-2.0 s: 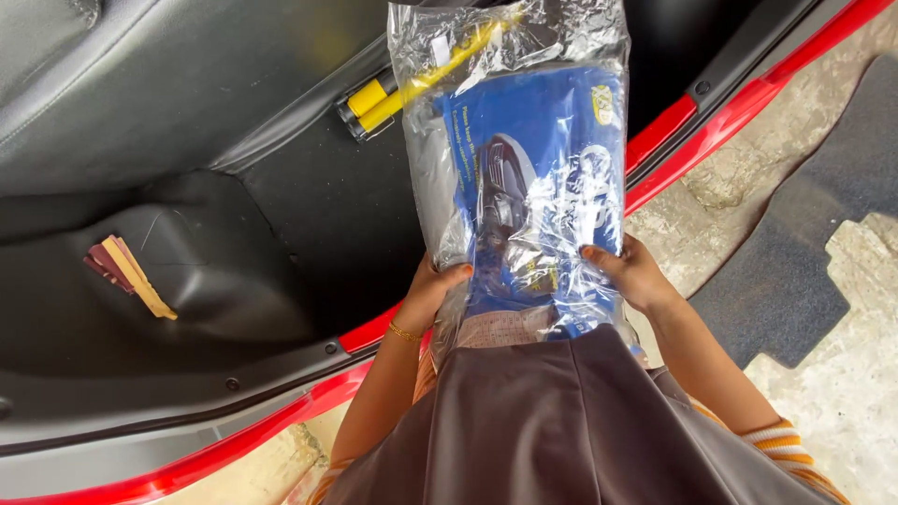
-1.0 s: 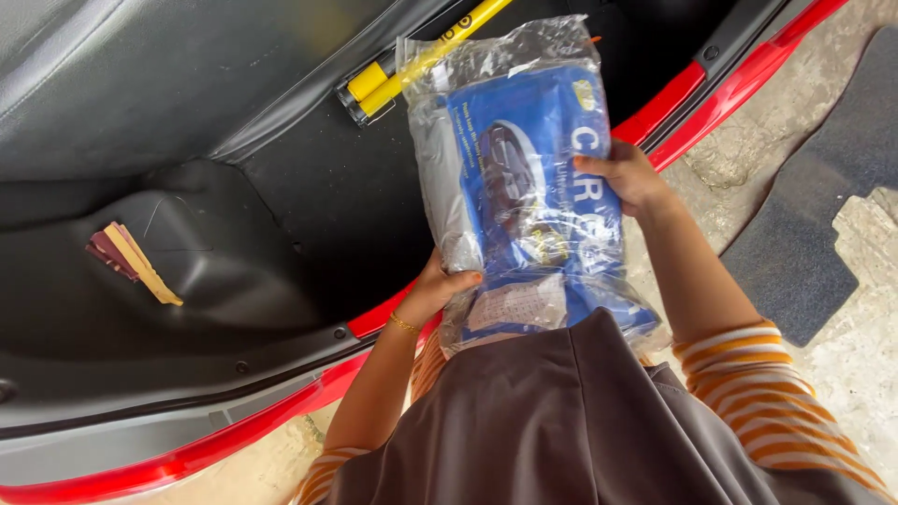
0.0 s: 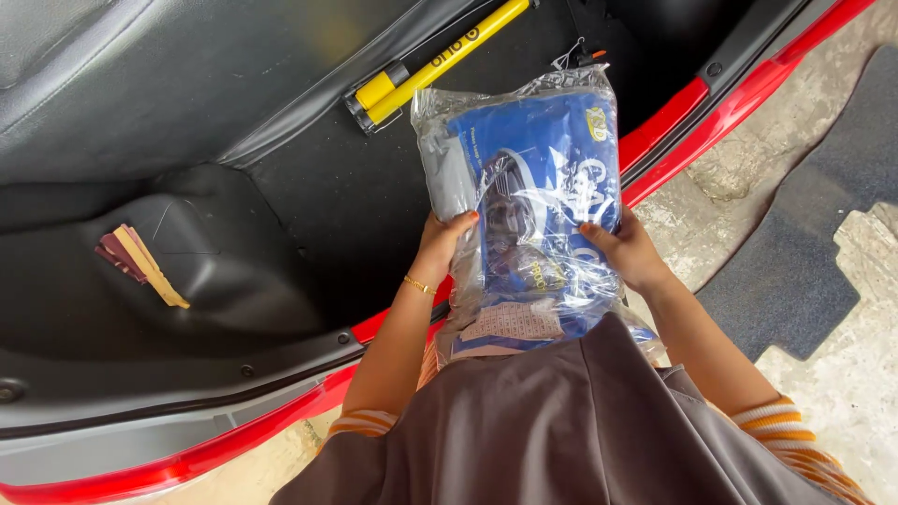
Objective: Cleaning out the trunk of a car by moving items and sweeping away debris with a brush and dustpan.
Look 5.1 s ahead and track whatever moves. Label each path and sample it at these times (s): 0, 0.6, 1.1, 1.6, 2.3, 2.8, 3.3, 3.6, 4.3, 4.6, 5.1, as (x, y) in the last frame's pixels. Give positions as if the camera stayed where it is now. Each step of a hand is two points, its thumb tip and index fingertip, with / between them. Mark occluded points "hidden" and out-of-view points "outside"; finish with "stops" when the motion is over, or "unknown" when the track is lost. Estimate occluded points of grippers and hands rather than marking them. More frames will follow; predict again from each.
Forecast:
blue car cover in clear plastic bag: (526, 213) (530, 243) (519, 238) (489, 231) (484, 230) (480, 221) (477, 223) (480, 219) stops
left hand: (472, 215)/(466, 199) (482, 276)/(457, 241) (470, 295)/(457, 256) (474, 278)/(444, 247) (467, 271)/(443, 250) (448, 263)/(443, 257) (442, 248)/(440, 243) (442, 226)/(441, 222) (449, 242)/(447, 242) (451, 234)/(448, 237) (468, 235)/(467, 230)
right hand: (582, 226)/(582, 211) (586, 257)/(586, 239) (582, 301)/(596, 240) (533, 267)/(547, 250) (474, 297)/(453, 226) (479, 285)/(477, 253) (478, 282)/(479, 254) (477, 277)/(459, 240) (487, 267)/(467, 240) (471, 275)/(466, 239) (471, 272)/(477, 243)

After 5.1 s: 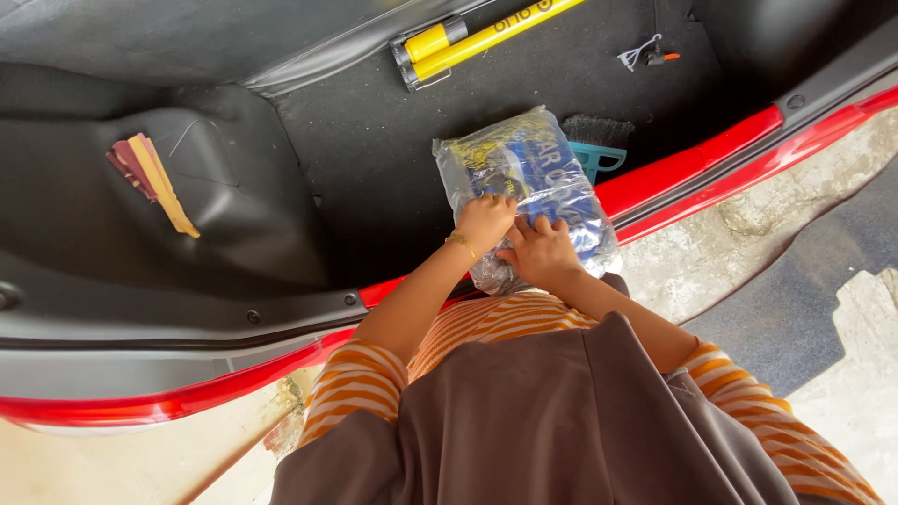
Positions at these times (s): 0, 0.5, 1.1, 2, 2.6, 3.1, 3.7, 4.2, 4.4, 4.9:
blue car cover in clear plastic bag: (522, 196) (524, 184) (519, 187) (521, 186) (522, 184) (493, 143) (481, 192) (468, 183) (464, 193) (464, 202)
left hand: (503, 215)/(502, 209) (509, 216)/(507, 213) (508, 216)/(507, 210) (572, 226)/(576, 208) (566, 239)/(575, 215) (507, 206)/(518, 178) (469, 170)/(473, 160) (455, 163)/(470, 117) (458, 174)/(502, 133) (508, 180)/(502, 153)
right hand: (502, 254)/(513, 226) (527, 228)/(530, 215) (548, 191)/(572, 177) (593, 195)/(590, 192) (595, 196)/(604, 196) (609, 202)/(612, 200) (538, 175)/(547, 162) (528, 195)/(511, 183) (529, 191)/(523, 186) (548, 179)/(545, 176)

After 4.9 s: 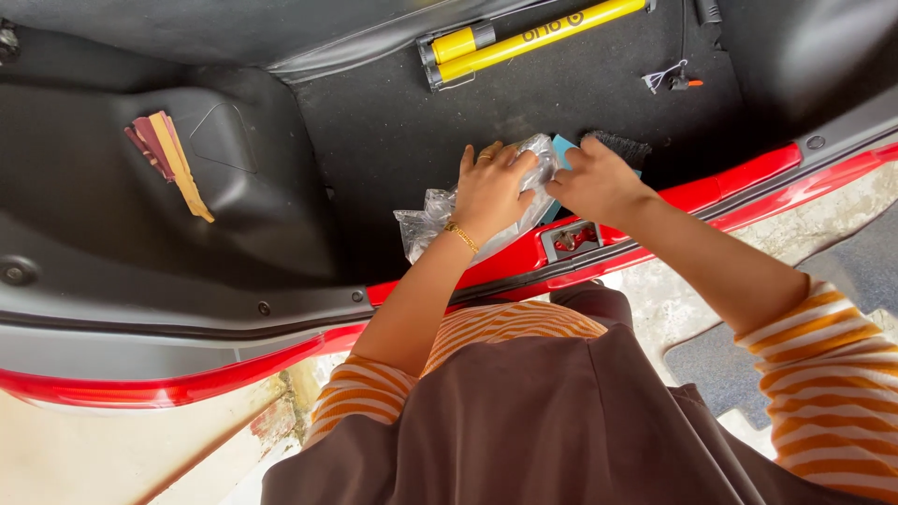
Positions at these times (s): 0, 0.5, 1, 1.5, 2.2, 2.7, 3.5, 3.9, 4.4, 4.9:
blue car cover in clear plastic bag: (484, 208) (488, 203) (490, 197) (491, 201) (491, 206) (502, 199) (509, 191) (531, 180) (552, 195) (535, 224)
left hand: (532, 191)/(530, 164) (535, 188)/(538, 167) (539, 186)/(544, 160) (536, 191)/(553, 167) (539, 186)/(562, 174) (520, 239)/(559, 181) (469, 264)/(474, 186) (496, 239)/(504, 175) (524, 241)/(527, 197) (491, 236)/(476, 182)
right hand: (572, 193)/(569, 191) (587, 199)/(578, 196) (585, 204)/(576, 201) (591, 194)/(580, 192) (594, 190)/(589, 187) (545, 230)/(545, 227) (508, 265)/(502, 253) (471, 265)/(470, 249) (500, 265)/(488, 258) (556, 249)/(613, 222)

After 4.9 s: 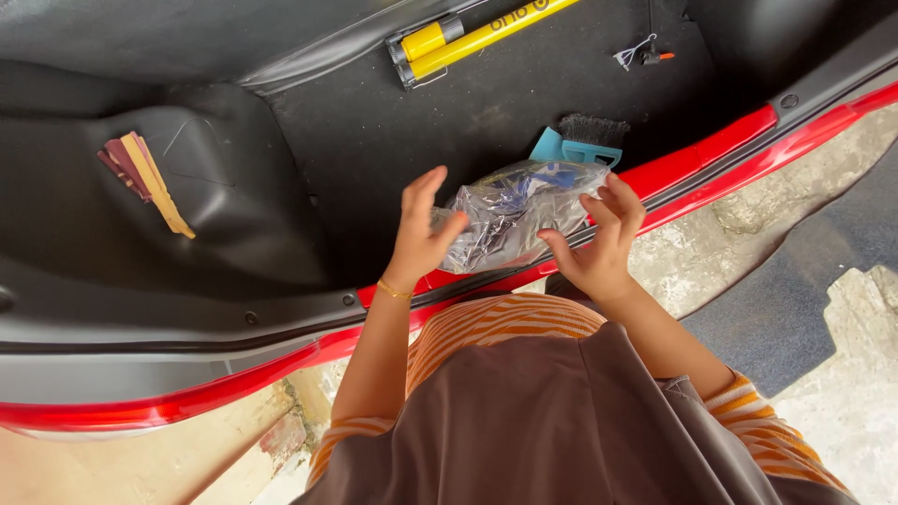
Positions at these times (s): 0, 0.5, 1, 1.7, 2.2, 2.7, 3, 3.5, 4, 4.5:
blue car cover in clear plastic bag: (516, 213) (506, 214) (497, 193) (408, 164) (390, 228) (372, 236) stops
light blue dustpan: (550, 147) (550, 147) (550, 147) (550, 147) (550, 147) (550, 147) (460, 146) (462, 94) outside (484, 31)
small blue hand brush with black bristles: (592, 144) (592, 144) (592, 144) (592, 144) (592, 144) (592, 144) (592, 144) (592, 144) (592, 144) (569, 174)
left hand: (472, 227)/(451, 175) (445, 224)/(447, 207) (450, 233)/(451, 212) (345, 215)/(346, 204) (350, 310)/(345, 294) (325, 303)/(311, 294) (349, 289)/(346, 284) (420, 234)/(416, 226) (454, 184)/(460, 195) (458, 211)/(464, 224)
right hand: (537, 233)/(588, 200) (561, 228)/(601, 189) (563, 226)/(588, 177) (595, 202)/(585, 187) (540, 198)/(541, 187) (503, 204)/(516, 199) (500, 221)/(507, 215) (488, 189)/(491, 190) (492, 219)/(486, 229) (547, 213)/(557, 217)

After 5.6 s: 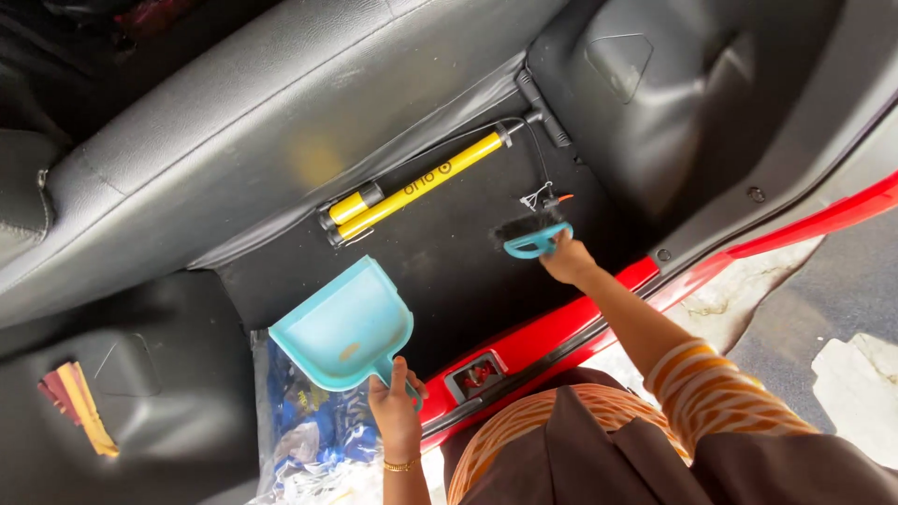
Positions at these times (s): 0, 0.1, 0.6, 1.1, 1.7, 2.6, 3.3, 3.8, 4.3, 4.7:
light blue dustpan: (347, 327) (352, 326) (370, 322) (333, 338) (320, 357) (296, 365) (266, 394) (302, 370) (317, 379) (318, 385)
small blue hand brush with black bristles: (535, 236) (515, 248) (433, 318) (394, 312) (377, 310) (349, 342) (344, 388) (396, 370) (416, 377) (412, 382)
yellow tire pump: (421, 185) (421, 185) (421, 185) (421, 185) (392, 179) (403, 208) (604, 197) (654, 183) (655, 144) (651, 126)
left hand: (398, 355)/(403, 366) (407, 355)/(409, 364) (426, 343)/(420, 342) (401, 354)/(388, 359) (390, 362)/(384, 365) (368, 369)/(362, 373) (351, 418)/(340, 422) (387, 400)/(374, 401) (406, 408)/(395, 412) (406, 408)/(395, 414)
right hand: (545, 251)/(560, 233) (527, 274)/(541, 255) (435, 356)/(444, 350) (463, 216)/(465, 222) (428, 139)/(430, 145) (444, 183)/(453, 165) (622, 148)/(641, 129) (667, 137)/(677, 115) (672, 89)/(688, 73) (653, 84)/(682, 61)

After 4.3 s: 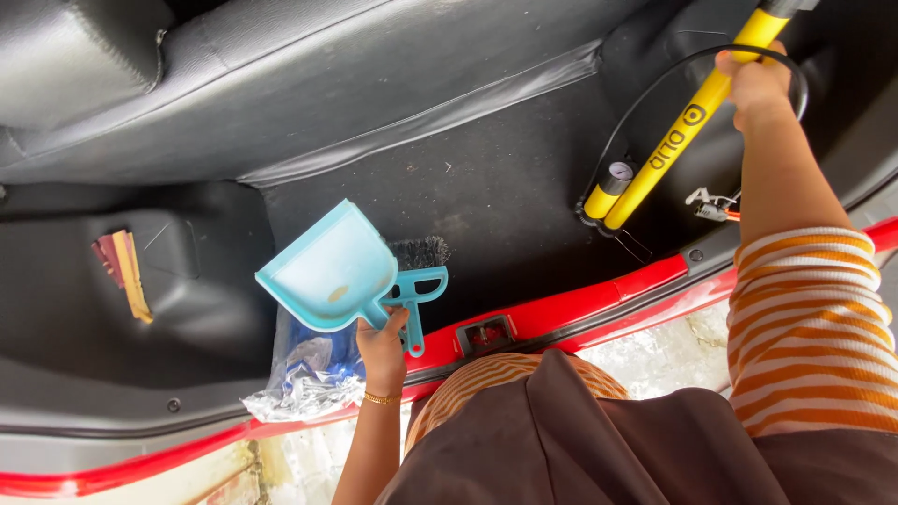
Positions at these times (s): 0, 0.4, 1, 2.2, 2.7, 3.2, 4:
light blue dustpan: (330, 269) (329, 276) (343, 262) (358, 271) (388, 263) stops
small blue hand brush with black bristles: (418, 275) (416, 278) (422, 274) (510, 242) (515, 219) (511, 237) (539, 92)
yellow tire pump: (692, 119) (693, 103) (665, 133) stops
left hand: (403, 312)/(393, 312) (403, 312)/(393, 315) (411, 298)/(399, 301) (387, 313)/(376, 317) (410, 295)/(394, 297) stops
right hand: (718, 60)/(737, 47) (701, 56)/(735, 37) (442, 270)/(442, 278) (528, 261)/(539, 255) (517, 238)/(524, 240) (522, 244)/(529, 251) (550, 126)/(563, 106)

